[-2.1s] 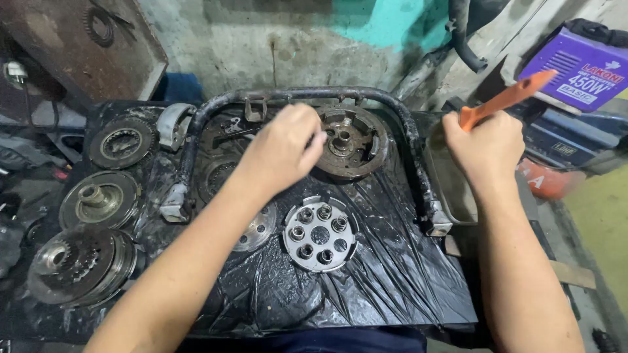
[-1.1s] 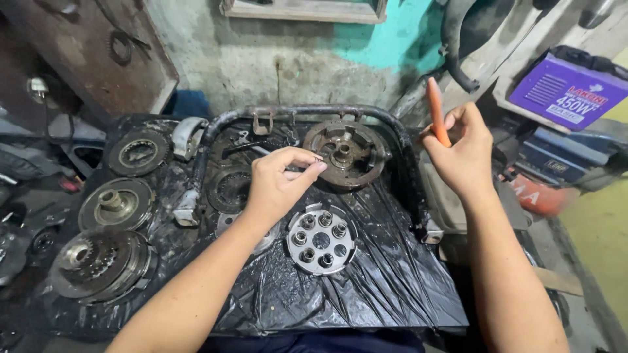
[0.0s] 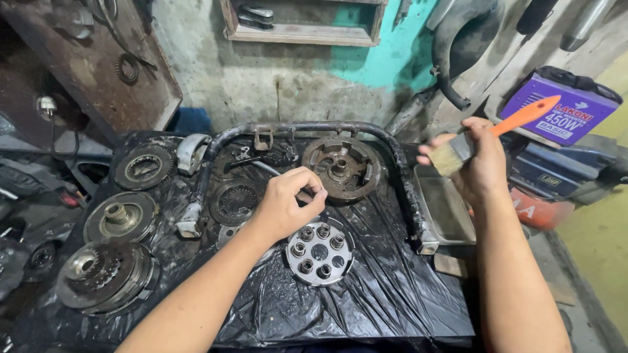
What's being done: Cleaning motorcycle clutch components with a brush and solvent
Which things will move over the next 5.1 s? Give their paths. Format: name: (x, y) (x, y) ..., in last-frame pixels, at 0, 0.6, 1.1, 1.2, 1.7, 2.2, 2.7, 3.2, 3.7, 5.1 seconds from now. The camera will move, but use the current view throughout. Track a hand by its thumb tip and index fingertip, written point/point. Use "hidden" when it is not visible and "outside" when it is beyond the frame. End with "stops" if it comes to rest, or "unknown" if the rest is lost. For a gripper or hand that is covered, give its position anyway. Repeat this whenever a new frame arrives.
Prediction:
orange-handled paintbrush: (494, 131) (505, 116) (513, 118) (506, 117) (429, 147) (385, 177) (384, 181) (382, 185) (388, 186) (376, 185)
small metal clutch spring: hidden hidden hidden hidden (322, 183) (320, 182) (315, 182) (314, 173) hidden (322, 180)
left hand: (325, 191)/(316, 197) (327, 195)/(319, 200) (329, 194)/(322, 200) (328, 193)/(324, 198) (326, 191)/(319, 183) (319, 191)/(319, 164) (315, 190)/(317, 163) (315, 184)/(314, 157) (318, 187)/(322, 171) (319, 189)/(319, 174)
right hand: (474, 122)/(466, 119) (484, 118)/(475, 134) (492, 120)/(494, 137) (480, 120)/(472, 128) (394, 153)/(388, 141) (348, 180)/(353, 158) (348, 186)/(349, 163) (341, 189)/(343, 167) (345, 187)/(350, 163) (345, 190)/(339, 175)

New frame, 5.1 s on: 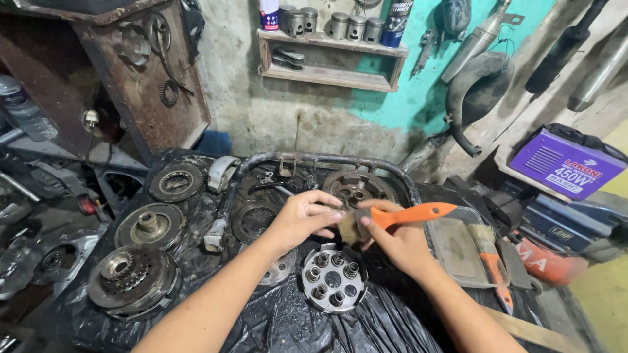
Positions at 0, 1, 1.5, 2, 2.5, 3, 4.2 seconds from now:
orange-handled paintbrush: (394, 218) (403, 217) (403, 219) (396, 221) (406, 223) (406, 226) (406, 220)
left hand: (340, 216)/(340, 203) (339, 216)/(342, 205) (336, 213)/(342, 199) (346, 233)/(351, 201) (347, 229)/(354, 214) (351, 223)/(358, 220) (350, 224)/(355, 225)
right hand: (364, 220)/(359, 205) (372, 210)/(371, 190) (370, 211)/(369, 195) (367, 215)/(363, 201) (368, 223)/(363, 208) (368, 226)/(362, 216) (374, 219)/(366, 203)

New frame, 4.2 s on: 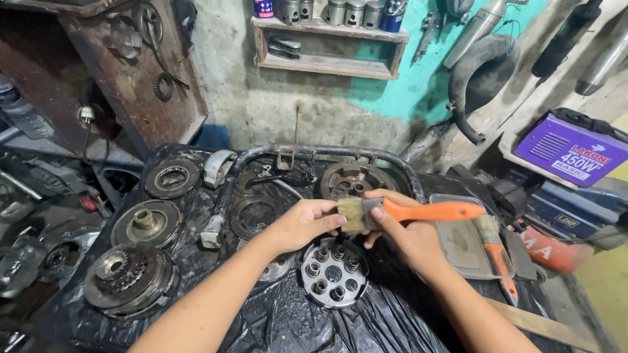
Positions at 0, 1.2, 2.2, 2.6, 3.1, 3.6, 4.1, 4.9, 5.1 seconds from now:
orange-handled paintbrush: (407, 213) (412, 207) (407, 216) (407, 220) (405, 222) (406, 221) (415, 219) stops
left hand: (349, 217)/(355, 218) (346, 226)/(349, 226) (346, 211)/(352, 218) (352, 220)/(354, 222) (347, 220)/(351, 224) (345, 213)/(358, 209) (348, 221)/(356, 211) (347, 227)/(349, 193) (347, 227)/(349, 195)
right hand: (374, 212)/(365, 195) (381, 205)/(372, 190) (372, 214)/(361, 198) (367, 220)/(364, 208) (365, 218)/(359, 208) (371, 217)/(362, 210) (376, 214)/(367, 207) (376, 213)/(370, 199) (375, 218)/(367, 210)

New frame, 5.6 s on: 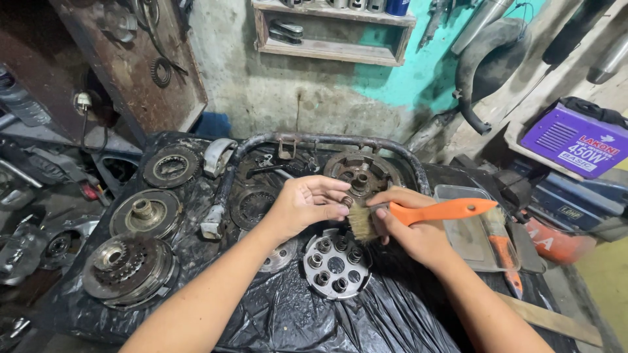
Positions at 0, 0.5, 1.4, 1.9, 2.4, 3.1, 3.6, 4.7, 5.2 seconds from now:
left hand: (346, 213)/(348, 186) (347, 218)/(350, 191) (352, 224)/(354, 189) (348, 218)/(348, 182) (348, 218)/(348, 181) (351, 224)/(353, 185) (349, 221)/(350, 184) (353, 230)/(356, 192) (352, 232)/(355, 192)
right hand: (376, 209)/(369, 203) (374, 212)/(368, 204) (372, 206)/(368, 190) (373, 208)/(366, 200) (369, 209)/(365, 195) (369, 209)/(363, 197) (371, 209)/(364, 204) (372, 210)/(365, 200) (379, 207)/(371, 202)

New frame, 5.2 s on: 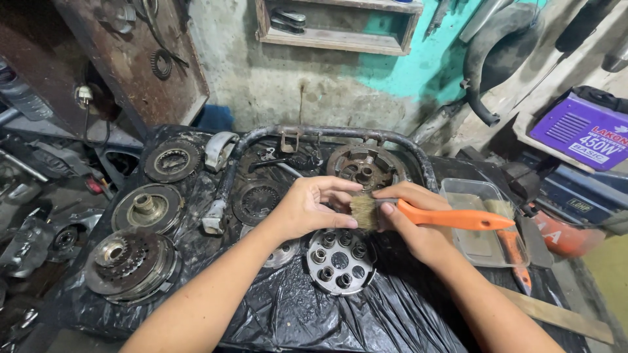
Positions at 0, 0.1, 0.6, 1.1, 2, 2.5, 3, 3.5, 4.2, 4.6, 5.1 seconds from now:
orange-handled paintbrush: (427, 217) (430, 217) (426, 220) (429, 222) (423, 223) (421, 224) (420, 227) (423, 229) (414, 231) (410, 234) (407, 226)
small metal clutch spring: hidden (352, 205) (352, 205) (352, 205) hidden hidden hidden hidden hidden (346, 197) (346, 193)
left hand: (355, 227)/(359, 187) (354, 223)/(357, 182) (355, 221)/(358, 185) (354, 220)/(356, 187) (358, 224)/(360, 195) (353, 219)/(355, 176) (352, 218)/(355, 180) (356, 221)/(359, 192) (357, 220)/(358, 199) (355, 211)/(356, 190) (353, 204)/(354, 187)
right hand: (383, 202)/(375, 197) (385, 202)/(377, 199) (380, 203)/(371, 197) (382, 206)/(373, 203) (381, 204)/(374, 196) (379, 205)/(370, 199) (375, 210)/(367, 203) (380, 209)/(372, 201) (372, 213)/(363, 196) (373, 213)/(390, 222) (376, 211)/(384, 223)

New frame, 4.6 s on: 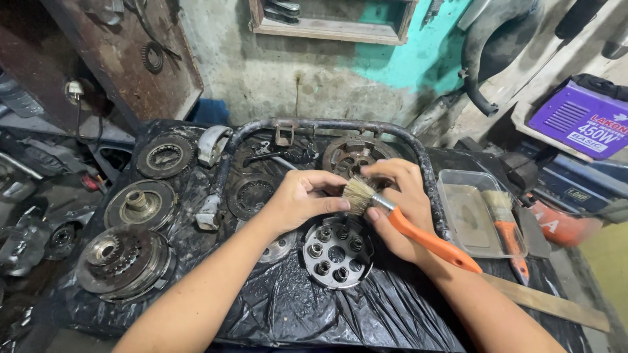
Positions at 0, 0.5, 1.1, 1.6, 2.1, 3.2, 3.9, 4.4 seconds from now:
orange-handled paintbrush: (407, 227) (404, 219) (402, 220) (397, 212) (393, 213) (399, 211) (400, 212) (406, 204)
left hand: (351, 205)/(352, 183) (350, 197)/(350, 181) (353, 194)/(350, 177) (345, 189)/(346, 176) (343, 187)/(344, 179) (342, 186)/(347, 179) (343, 190)/(352, 185) (349, 194)/(354, 192)
right hand: (369, 207)/(386, 215) (372, 205)/(380, 217) (372, 199)/(373, 213) (364, 196)/(367, 208) (360, 194)/(360, 205) (371, 188)/(370, 205) (372, 190)/(372, 208) (388, 186)/(375, 202)

